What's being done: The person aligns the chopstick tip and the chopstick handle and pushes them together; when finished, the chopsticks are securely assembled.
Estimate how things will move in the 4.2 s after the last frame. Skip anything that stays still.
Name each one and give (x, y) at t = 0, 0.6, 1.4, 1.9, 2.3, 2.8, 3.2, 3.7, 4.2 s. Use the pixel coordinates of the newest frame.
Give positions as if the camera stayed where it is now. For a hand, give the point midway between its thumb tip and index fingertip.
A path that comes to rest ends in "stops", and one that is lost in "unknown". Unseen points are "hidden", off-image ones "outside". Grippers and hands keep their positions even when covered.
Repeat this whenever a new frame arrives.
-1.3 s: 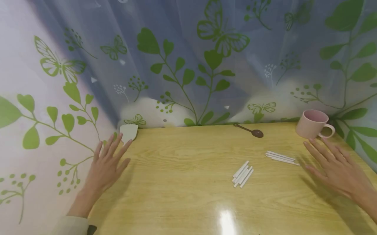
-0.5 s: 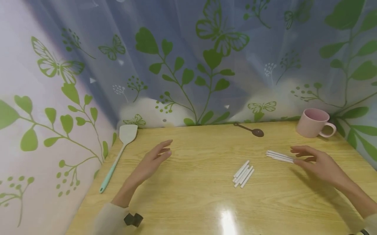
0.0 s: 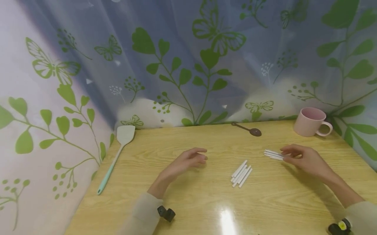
white chopstick handle: (239, 168) (239, 168) (240, 167) (236, 164) (230, 160) (216, 154) (198, 149) (192, 148) (193, 151)
white chopstick tip: (277, 156) (277, 156) (277, 156) (273, 155) (275, 154) (273, 147) (267, 146) (252, 147) (244, 151)
left hand: (205, 152) (235, 163) (236, 162) (233, 161) (229, 159) (216, 153) (199, 147) (195, 145) (200, 149)
right hand: (277, 152) (273, 153) (272, 153) (270, 155) (273, 151) (267, 145) (261, 144) (247, 144) (235, 148)

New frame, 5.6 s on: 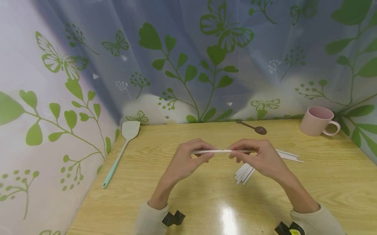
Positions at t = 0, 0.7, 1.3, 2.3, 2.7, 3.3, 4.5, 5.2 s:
white chopstick handle: (206, 151) (205, 151) (207, 151) (208, 154) (208, 154) (209, 156) (190, 179) (185, 180)
white chopstick tip: (234, 151) (236, 149) (236, 148) (236, 150) (237, 152) (230, 148) (196, 155) (189, 157)
left hand: (214, 151) (213, 150) (214, 149) (214, 151) (212, 152) (197, 154) (184, 181) (181, 181)
right hand: (230, 150) (229, 148) (228, 149) (225, 151) (225, 151) (222, 146) (196, 146) (189, 148)

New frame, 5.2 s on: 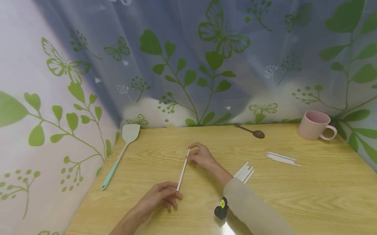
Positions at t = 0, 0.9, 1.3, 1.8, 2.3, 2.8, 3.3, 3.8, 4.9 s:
left hand: (179, 183) (177, 183) (178, 182) (177, 182) (179, 169) (195, 160) (217, 161) (237, 166) (242, 173)
right hand: (188, 151) (187, 152) (187, 151) (191, 151) (208, 148) (230, 150) (259, 153) (272, 153) (278, 155)

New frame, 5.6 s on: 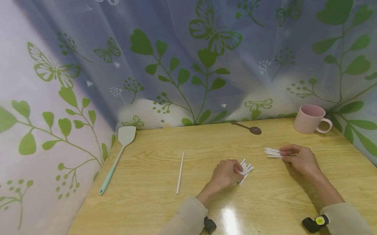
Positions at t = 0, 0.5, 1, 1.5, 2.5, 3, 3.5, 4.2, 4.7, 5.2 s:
white chopstick handle: (244, 172) (241, 171) (233, 169) (223, 163) (205, 157) (198, 156) (191, 160) (188, 163) stops
white chopstick tip: (278, 153) (278, 153) (277, 154) (279, 152) (255, 150) (242, 151) (226, 153) (219, 154) stops
left hand: (239, 171) (239, 171) (230, 167) (222, 161) (207, 154) (204, 153) (198, 156) (195, 159) stops
right hand: (276, 152) (275, 152) (273, 152) (271, 149) (245, 149) (233, 149) (219, 152) (213, 154) (210, 156) (208, 158)

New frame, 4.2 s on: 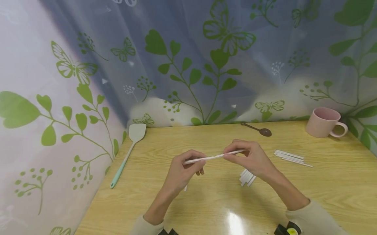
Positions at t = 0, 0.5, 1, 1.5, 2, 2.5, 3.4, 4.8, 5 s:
white chopstick handle: (200, 160) (200, 162) (201, 162) (201, 162) (202, 161) (199, 161) (196, 173) (193, 179) (192, 179)
white chopstick tip: (230, 153) (228, 155) (229, 156) (228, 157) (229, 156) (226, 155) (210, 152) (199, 158) (197, 159)
left hand: (205, 158) (206, 159) (207, 160) (207, 160) (208, 159) (203, 157) (193, 176) (191, 181) (191, 181)
right hand: (222, 153) (220, 155) (218, 157) (217, 157) (218, 157) (221, 154) (210, 146) (198, 152) (197, 152)

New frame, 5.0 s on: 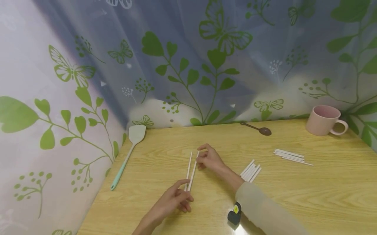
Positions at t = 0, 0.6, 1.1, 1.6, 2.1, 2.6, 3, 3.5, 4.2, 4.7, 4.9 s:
right hand: (197, 152) (195, 152) (194, 155) (193, 157) (193, 157) (195, 156) (194, 158) (196, 161) (237, 150) (262, 149) (269, 148)

